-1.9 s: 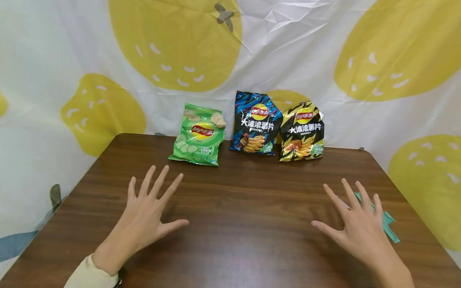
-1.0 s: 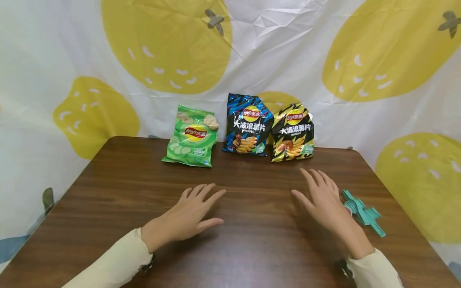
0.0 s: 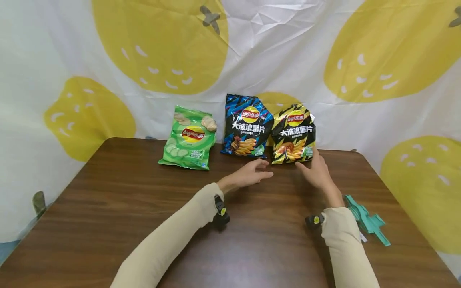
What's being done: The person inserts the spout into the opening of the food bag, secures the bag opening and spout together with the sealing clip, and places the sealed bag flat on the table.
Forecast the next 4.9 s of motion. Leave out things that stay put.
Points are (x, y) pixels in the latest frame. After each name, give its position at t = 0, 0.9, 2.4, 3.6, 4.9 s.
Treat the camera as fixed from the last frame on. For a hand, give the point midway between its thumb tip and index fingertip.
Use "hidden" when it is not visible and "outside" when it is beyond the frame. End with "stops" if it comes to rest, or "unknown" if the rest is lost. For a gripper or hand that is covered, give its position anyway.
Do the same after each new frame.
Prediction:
yellow and black chip bag: (293, 135) (294, 147) (277, 162) (248, 209) (246, 209)
grey sealing clip: (362, 238) hidden hidden hidden (304, 196)
left hand: (271, 166) (276, 165) (258, 181) (226, 228) (226, 215)
right hand: (304, 152) (311, 162) (297, 183) (309, 207) (303, 196)

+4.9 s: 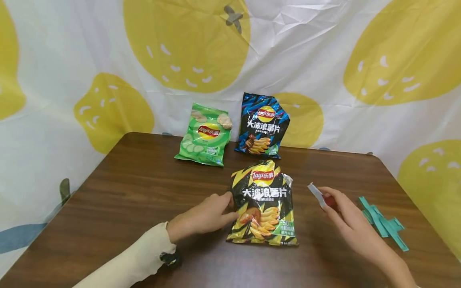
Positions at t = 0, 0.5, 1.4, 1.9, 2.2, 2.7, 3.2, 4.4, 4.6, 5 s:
yellow and black chip bag: (263, 203) (265, 197) (265, 197) (265, 197) (265, 197) (265, 197) (265, 197) (264, 191) (262, 189) (258, 191)
grey sealing clip: (318, 196) (276, 229) (281, 241) (278, 245) (269, 245) stops
red-capped spout: (329, 202) (290, 230) (284, 234) (283, 229) (275, 234) (271, 224) (285, 199) (286, 162) (287, 160) (281, 163)
left hand: (240, 210) (265, 215) (261, 223) (263, 241) (256, 245) (253, 241) (249, 238) (252, 159) (253, 157) (253, 154)
right hand: (317, 196) (285, 222) (279, 226) (282, 222) (273, 225) (269, 218) (282, 193) (288, 156) (287, 155) (281, 158)

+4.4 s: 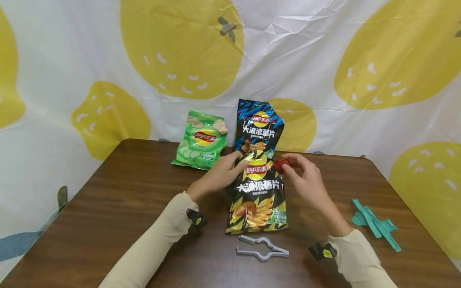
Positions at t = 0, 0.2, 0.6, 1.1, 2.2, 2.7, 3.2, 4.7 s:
yellow and black chip bag: (258, 194) (256, 192) (252, 194) (249, 184) (242, 200) (246, 203) (251, 203) (246, 207)
red-capped spout: (281, 166) (282, 164) (276, 166) (275, 162) (266, 169) (266, 173) (268, 170) (260, 172)
left hand: (247, 163) (249, 161) (248, 158) (248, 152) (250, 156) (253, 157) (258, 163) (256, 173)
right hand: (282, 160) (282, 159) (275, 162) (276, 161) (264, 166) (261, 172) (265, 168) (268, 178)

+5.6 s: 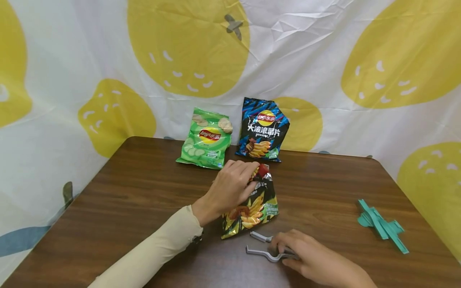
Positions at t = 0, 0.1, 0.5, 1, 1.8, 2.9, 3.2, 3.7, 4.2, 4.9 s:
grey sealing clip: (270, 248) (271, 248) (274, 242) (286, 219) (267, 188) (268, 186) (268, 187) (265, 181) stops
red-capped spout: (263, 170) (263, 170) (262, 170) (259, 168) (267, 174) (268, 175) (270, 177) (276, 175) hidden hidden
left hand: (259, 171) (259, 171) (259, 171) (256, 169) (263, 175) (265, 174) (266, 176) (257, 168) (258, 174) (266, 182)
right hand: (276, 250) (277, 251) (280, 249) (292, 228) (274, 191) (268, 174) (268, 175) (271, 173) (271, 173) (270, 183)

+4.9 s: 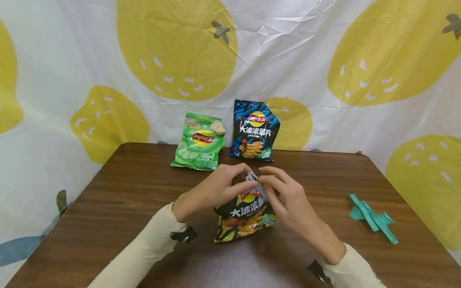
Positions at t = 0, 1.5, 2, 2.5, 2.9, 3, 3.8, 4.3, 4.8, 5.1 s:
yellow and black chip bag: (246, 210) (244, 210) (246, 206) (252, 213) (258, 214) (262, 213) (308, 167) (310, 166) stops
grey sealing clip: (253, 179) (257, 183) (261, 184) (268, 189) (272, 188) (276, 187) (326, 148) (327, 152) stops
red-capped spout: hidden (274, 187) (271, 181) (274, 183) (277, 182) (280, 180) (331, 143) (329, 147) stops
left hand: (257, 180) (251, 174) (235, 190) (238, 191) (245, 191) (248, 191) (267, 177) (254, 178) (242, 149) (238, 149)
right hand: (261, 181) (260, 185) (266, 181) (272, 206) (282, 215) (287, 213) (328, 166) (332, 155) (273, 147) (266, 149)

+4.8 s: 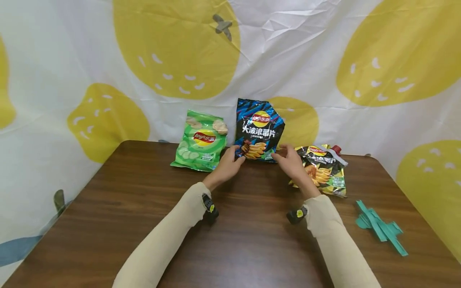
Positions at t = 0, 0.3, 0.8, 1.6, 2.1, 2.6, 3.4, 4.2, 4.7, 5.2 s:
blue chip bag: (259, 130) (258, 131) (254, 139) (254, 150) (250, 181) (249, 189) (249, 189) (250, 187) (246, 183) (246, 183)
teal sealing clip with spout: (368, 221) (368, 221) (368, 221) (368, 221) (368, 221) (368, 221) (360, 220) (335, 211) (290, 205) (255, 204)
left hand: (244, 150) (241, 149) (241, 159) (241, 169) (237, 191) (235, 199) (236, 200) (234, 201) (234, 176) (242, 198)
right hand: (277, 149) (269, 151) (270, 159) (272, 170) (272, 200) (299, 202) (352, 213) (327, 207) (283, 202) (251, 204)

